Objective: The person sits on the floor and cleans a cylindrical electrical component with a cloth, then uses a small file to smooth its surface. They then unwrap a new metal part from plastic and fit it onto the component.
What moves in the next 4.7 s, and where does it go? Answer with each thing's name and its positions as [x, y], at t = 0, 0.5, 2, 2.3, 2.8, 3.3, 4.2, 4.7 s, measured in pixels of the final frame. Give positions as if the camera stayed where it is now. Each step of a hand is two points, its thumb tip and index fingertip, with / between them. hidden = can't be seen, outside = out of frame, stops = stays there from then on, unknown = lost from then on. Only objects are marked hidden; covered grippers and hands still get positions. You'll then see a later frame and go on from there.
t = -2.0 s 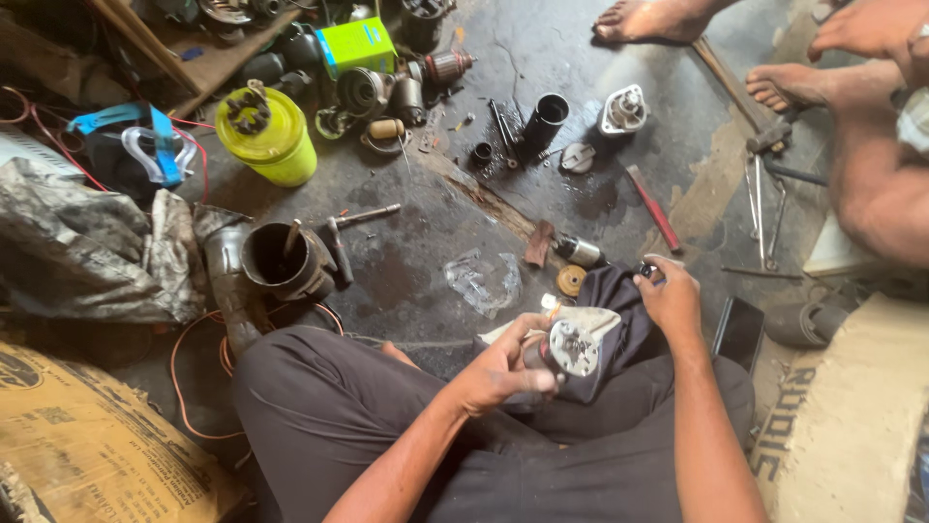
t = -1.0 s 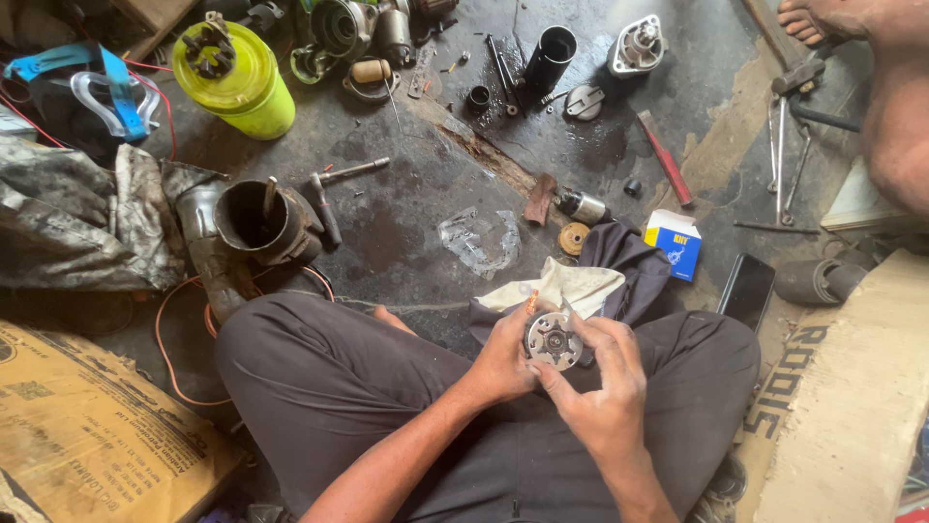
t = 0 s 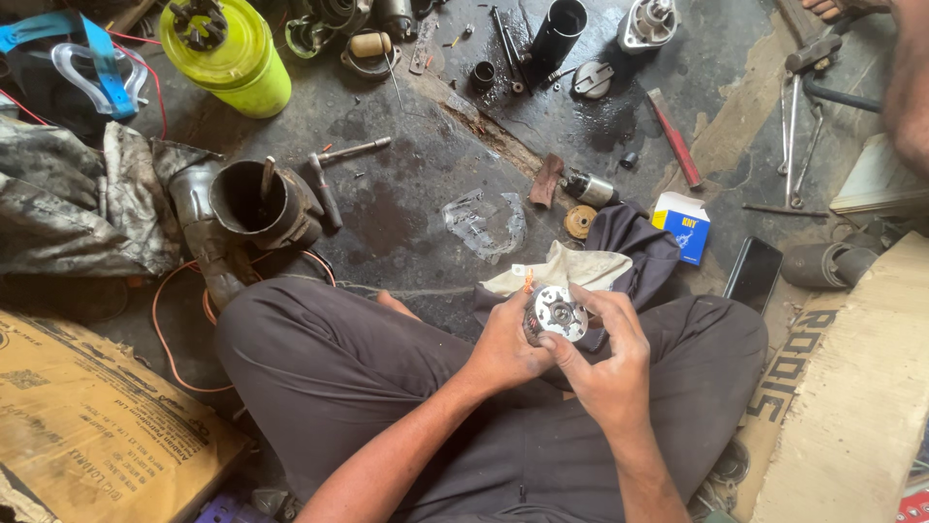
left hand: [568, 341]/[557, 302] [568, 343]/[556, 304] [563, 355]/[558, 304] [568, 349]/[556, 294] [565, 346]/[560, 280] [569, 349]/[555, 282] [573, 348]/[562, 279] [561, 331]/[547, 285]
right hand: [540, 336]/[573, 287] [539, 337]/[574, 288] [539, 353]/[576, 295] [556, 348]/[580, 295] [577, 334]/[588, 304] [598, 319]/[579, 314] [603, 318]/[584, 301] [682, 269]/[686, 240]

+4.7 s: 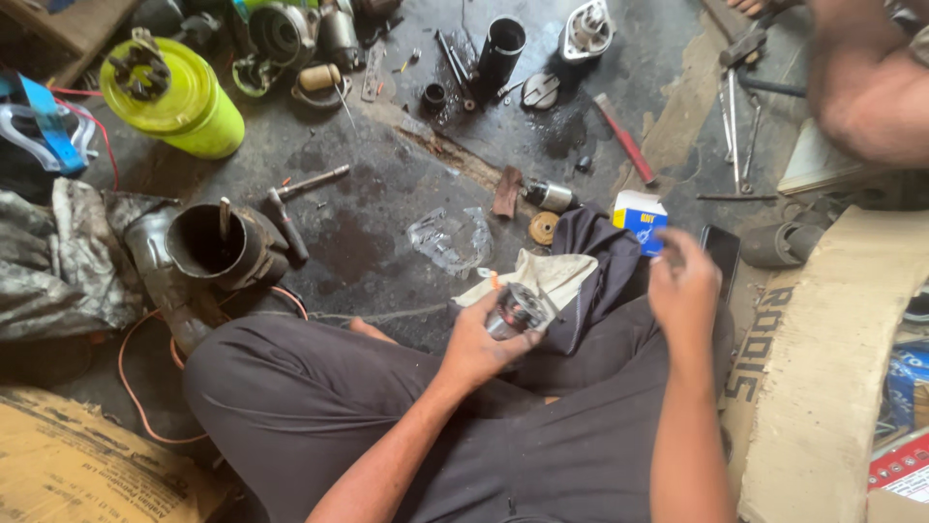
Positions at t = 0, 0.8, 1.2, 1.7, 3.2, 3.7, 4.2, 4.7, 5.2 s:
motor armature with round brush holder plate: [518, 311] [422, 248] [423, 247] [432, 250] [445, 256] stops
blue and yellow cardboard box: [640, 221] [644, 336] [642, 356] [621, 329] [617, 354] [609, 365] stops
left hand: [538, 337]/[521, 293] [448, 262]/[437, 244] [452, 259]/[439, 244] [452, 267]/[452, 251] [462, 274]/[465, 259] stops
right hand: [648, 264]/[649, 235] [601, 380]/[679, 288] [628, 407]/[676, 304] [674, 342]/[619, 329] [652, 342]/[588, 290] [643, 347]/[578, 302] stops

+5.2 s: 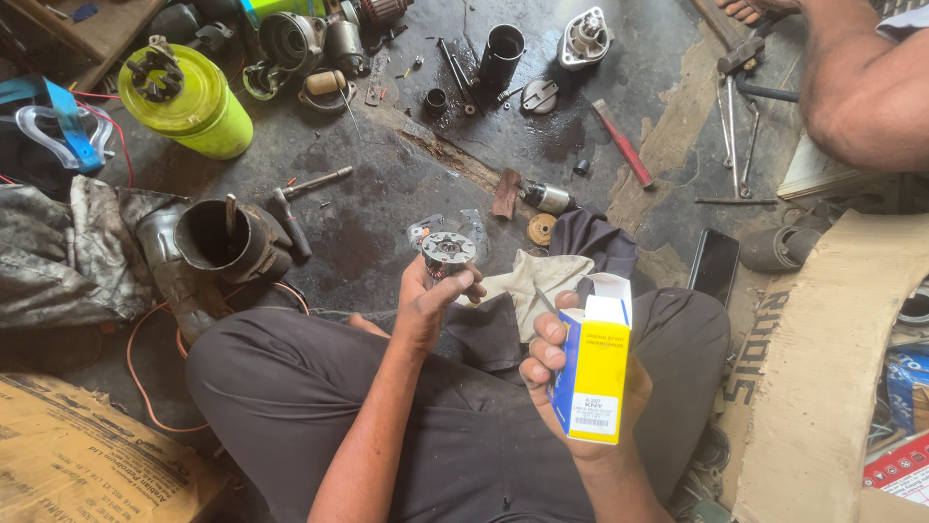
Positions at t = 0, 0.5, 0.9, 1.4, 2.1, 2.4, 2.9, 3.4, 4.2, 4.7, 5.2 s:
motor armature with round brush holder plate: [447, 257] [448, 256] [448, 256] [448, 257] [448, 258] [456, 264] [454, 261] [414, 261] [458, 278] [457, 264] [463, 284]
blue and yellow cardboard box: [594, 363] [593, 363] [593, 363] [591, 361] [591, 359] [668, 243] [660, 235] stops
round metal end cap: [539, 96] [539, 96] [539, 96] [539, 96] [539, 96] [539, 96] [539, 96] [539, 96] [534, 100] [560, 238] [591, 401]
left hand: [463, 277]/[466, 260] [463, 277]/[467, 259] [463, 278]/[466, 260] [464, 277]/[466, 259] [466, 276]/[466, 258] [481, 288]/[461, 244] [481, 286]/[462, 243] [405, 271]/[421, 225] [454, 286]/[465, 257] [454, 269]/[467, 241] [419, 259]/[475, 252]
right hand: [627, 343]/[569, 305] [627, 344]/[569, 304] [627, 345]/[568, 305] [623, 344]/[565, 303] [622, 340]/[562, 304] [668, 252]/[700, 231] [664, 216]/[683, 206] [611, 226]/[629, 204] [522, 117]/[544, 91] [661, 267]/[701, 237] [598, 407]/[602, 375]

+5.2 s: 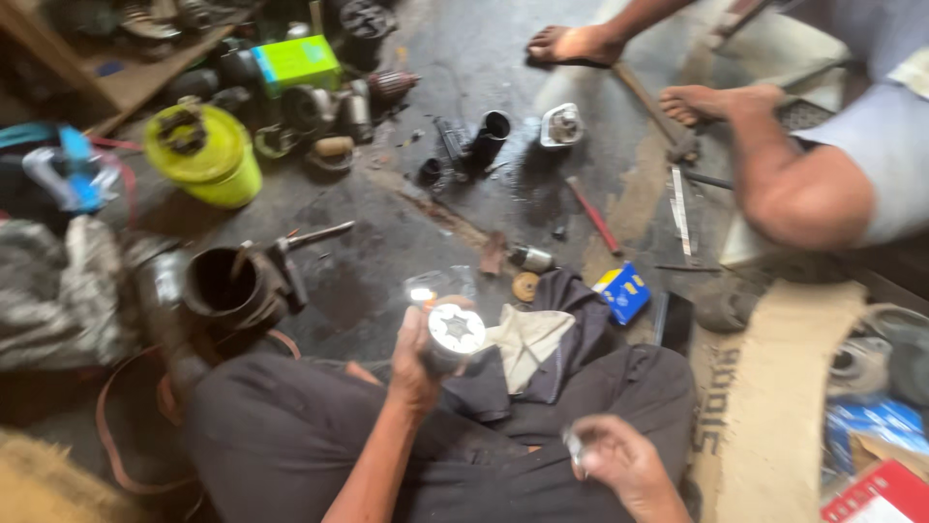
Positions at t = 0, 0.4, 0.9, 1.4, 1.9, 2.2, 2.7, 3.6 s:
motor armature with round brush holder plate: [454, 336] [481, 358] [502, 368] [511, 374] [510, 376] [521, 377] [529, 367] [541, 370]
round metal end cap: [576, 452] [494, 366] [505, 366] [506, 372] [510, 373] [525, 375] [519, 360] [531, 340]
left hand: [415, 310]/[465, 306] [453, 319]/[482, 335] [486, 324]/[492, 341] [508, 333]/[507, 343] [518, 341]/[516, 346] [526, 347]/[514, 358] [521, 354]/[515, 338] [548, 414]/[517, 340]
right hand: [578, 461]/[580, 429] [495, 399]/[522, 333] [535, 401]/[540, 341] [541, 409]/[541, 347] [534, 401]/[541, 350] [548, 396]/[545, 354] [558, 351]/[544, 342] [575, 339]/[547, 335]

